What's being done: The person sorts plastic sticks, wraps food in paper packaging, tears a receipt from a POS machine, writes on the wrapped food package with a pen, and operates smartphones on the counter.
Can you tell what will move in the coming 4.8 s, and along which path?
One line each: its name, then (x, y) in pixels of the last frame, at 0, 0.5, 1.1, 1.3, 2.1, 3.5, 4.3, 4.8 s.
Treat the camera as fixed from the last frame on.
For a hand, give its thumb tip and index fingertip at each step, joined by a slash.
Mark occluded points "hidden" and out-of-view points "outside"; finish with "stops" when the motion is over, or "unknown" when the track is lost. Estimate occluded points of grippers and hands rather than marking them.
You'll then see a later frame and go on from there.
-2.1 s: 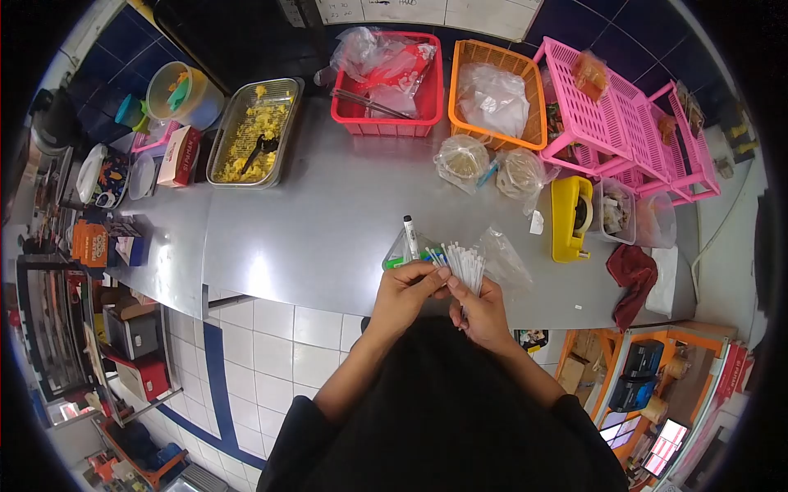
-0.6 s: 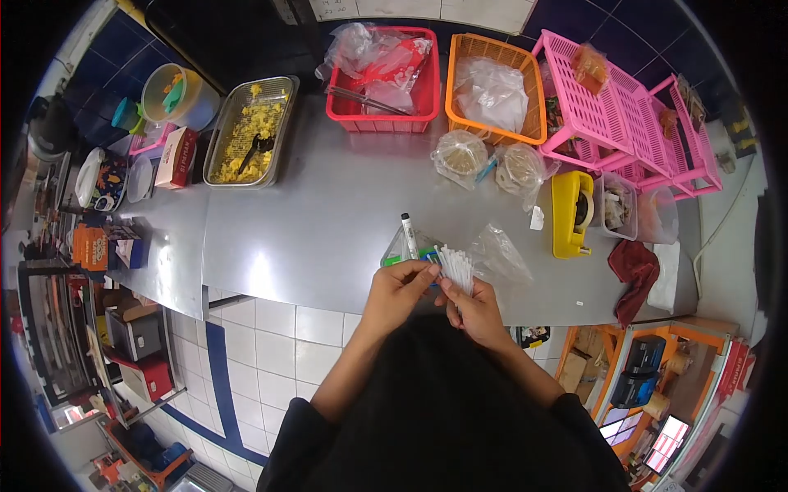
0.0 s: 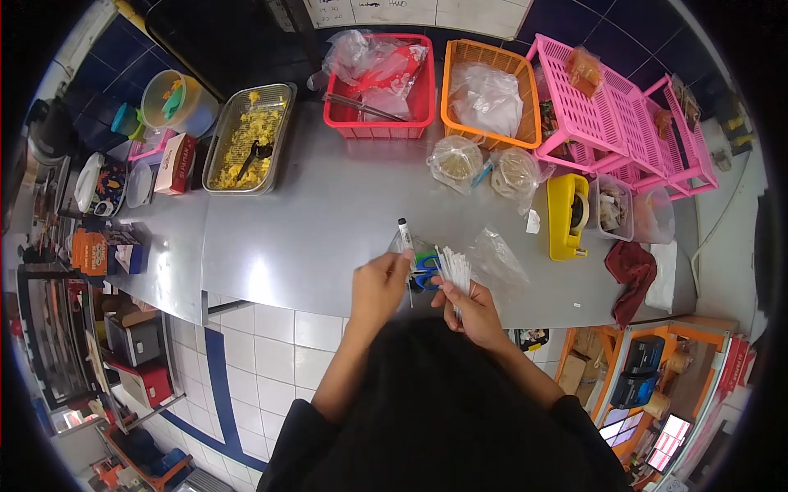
bundle of white plastic sticks: (457, 276) (464, 270) (454, 275) (454, 277) (452, 282) (456, 293) (458, 286) (459, 282)
left hand: (404, 253)/(397, 269) (417, 296)/(398, 296) (436, 279)/(442, 280) (429, 264)/(434, 253) (435, 278)/(435, 262) (439, 281)/(443, 278) (435, 276)/(439, 283) (435, 275)/(437, 283)
right hand: (450, 282)/(434, 284) (458, 276)/(443, 274) (443, 284)/(434, 280) (446, 285)/(436, 281) (442, 289)/(431, 287) (443, 298)/(436, 296) (450, 287)/(440, 287) (450, 284)/(441, 282)

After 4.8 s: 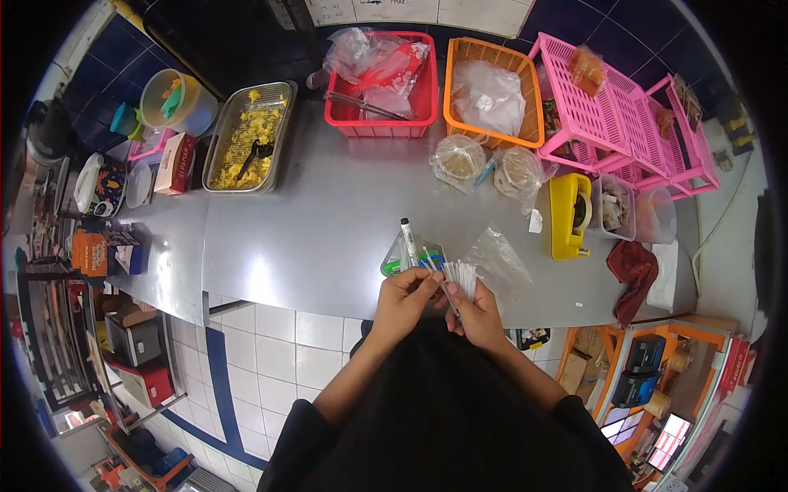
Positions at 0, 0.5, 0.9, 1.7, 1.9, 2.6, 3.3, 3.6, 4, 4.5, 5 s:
bundle of white plastic sticks: (463, 283) (443, 292) (450, 290) (463, 286) (462, 284) (468, 281) (472, 283) (477, 280) (479, 278) (479, 278) (469, 278)
few white plastic sticks: hidden hidden hidden hidden hidden (442, 281) (449, 290) (449, 294) (434, 308) (433, 309) (408, 286)
left hand: (438, 276)/(441, 283) (413, 252)/(424, 244) (458, 286)/(464, 269) (442, 283)/(447, 284) (440, 281)/(446, 283) (447, 284)/(452, 290) (450, 285)/(453, 291) (439, 279)/(443, 280) (432, 291)/(433, 284) (435, 301)/(407, 251) (409, 266)/(387, 247)
right hand: (453, 285)/(444, 283) (440, 300)/(433, 306) (445, 314)/(438, 318) (453, 290)/(446, 290) (453, 287)/(446, 286) (456, 288)/(447, 285) (462, 288)/(450, 288) (467, 283)/(457, 286) (471, 280)/(463, 284) (472, 278)/(464, 282) (464, 281)/(456, 285)

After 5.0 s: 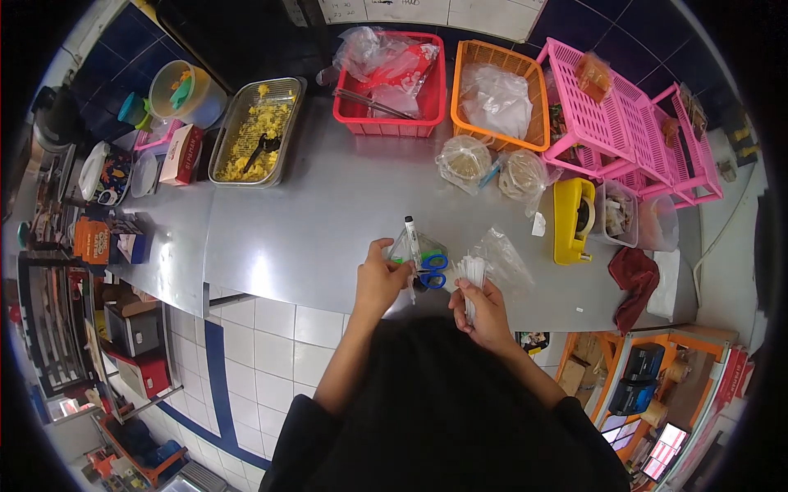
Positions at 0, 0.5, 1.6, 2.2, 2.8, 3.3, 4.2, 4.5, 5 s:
white plastic stick: hidden hidden hidden (446, 281) (430, 292) hidden hidden hidden hidden
left hand: (411, 263)/(391, 243) (439, 276)/(441, 281) (420, 253)/(412, 262) (450, 281)/(454, 289) (429, 271)/(432, 272) (423, 253)/(412, 253) (445, 281)/(450, 286) stops

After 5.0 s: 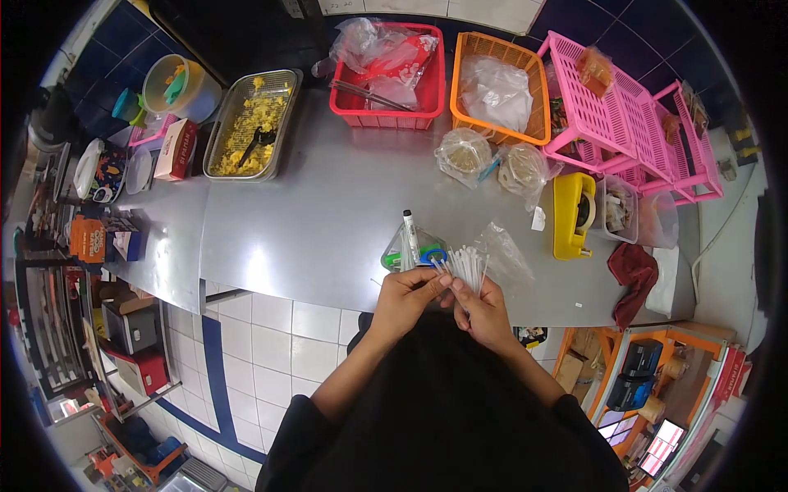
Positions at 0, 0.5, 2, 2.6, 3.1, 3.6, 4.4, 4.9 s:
white plastic stick: hidden hidden hidden hidden (438, 270) (434, 286) hidden hidden
left hand: (444, 276)/(449, 279) (447, 278)/(450, 287) (364, 299)/(363, 296) (413, 264)/(401, 264) (444, 278)/(449, 283) (427, 269)/(433, 274) (405, 245)/(399, 249) (445, 271)/(448, 270)
right hand: (457, 282)/(447, 281) (457, 282)/(447, 280) (471, 270)/(460, 274) (461, 278)/(453, 279) (455, 280)/(444, 281) (464, 277)/(456, 281) (474, 273)/(462, 278) (459, 280)/(449, 282)

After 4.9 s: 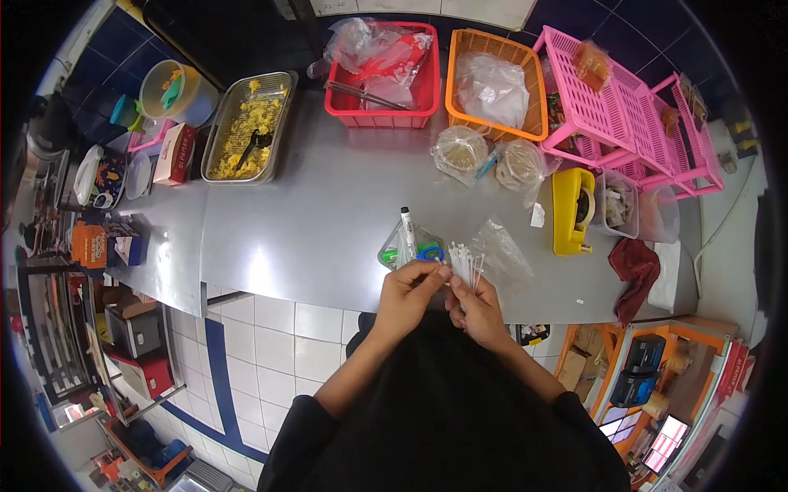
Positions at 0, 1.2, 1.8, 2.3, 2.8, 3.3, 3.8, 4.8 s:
few white plastic sticks: hidden hidden hidden hidden hidden hidden (440, 294) (440, 268)
left hand: (442, 270)/(445, 269) (432, 262)/(438, 271) (408, 246)/(398, 244) (432, 262)/(436, 264) (412, 248)/(418, 251) (397, 237)/(395, 240) (433, 270)/(435, 271) (439, 272)/(445, 274)

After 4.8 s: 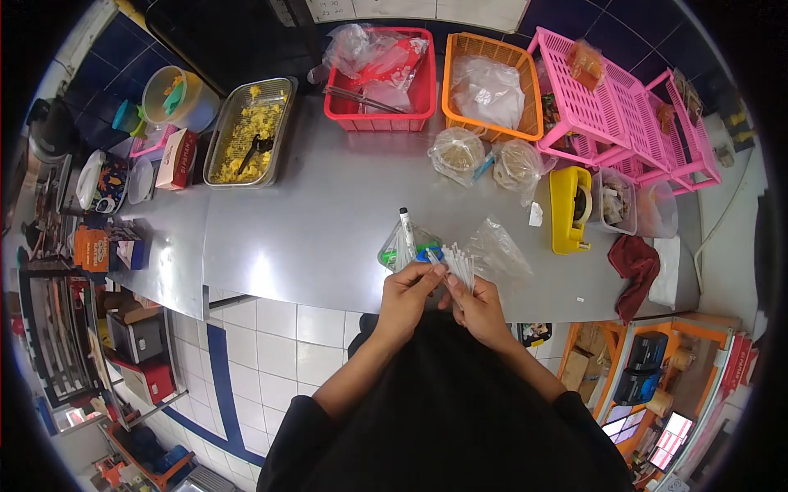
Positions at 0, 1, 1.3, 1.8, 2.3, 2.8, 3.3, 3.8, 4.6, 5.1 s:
few white plastic sticks: (438, 266) (424, 281) hidden hidden hidden hidden hidden hidden hidden hidden
left hand: (437, 269)/(444, 271) (416, 260)/(426, 256) (407, 256)/(403, 255) (433, 265)/(434, 263) (401, 242)/(397, 248) (444, 272)/(451, 275) (441, 274)/(447, 273) stops
right hand: (453, 277)/(441, 288) (467, 267)/(450, 276) (465, 268)/(455, 277) (447, 279)/(437, 283) (458, 272)/(442, 277) stops

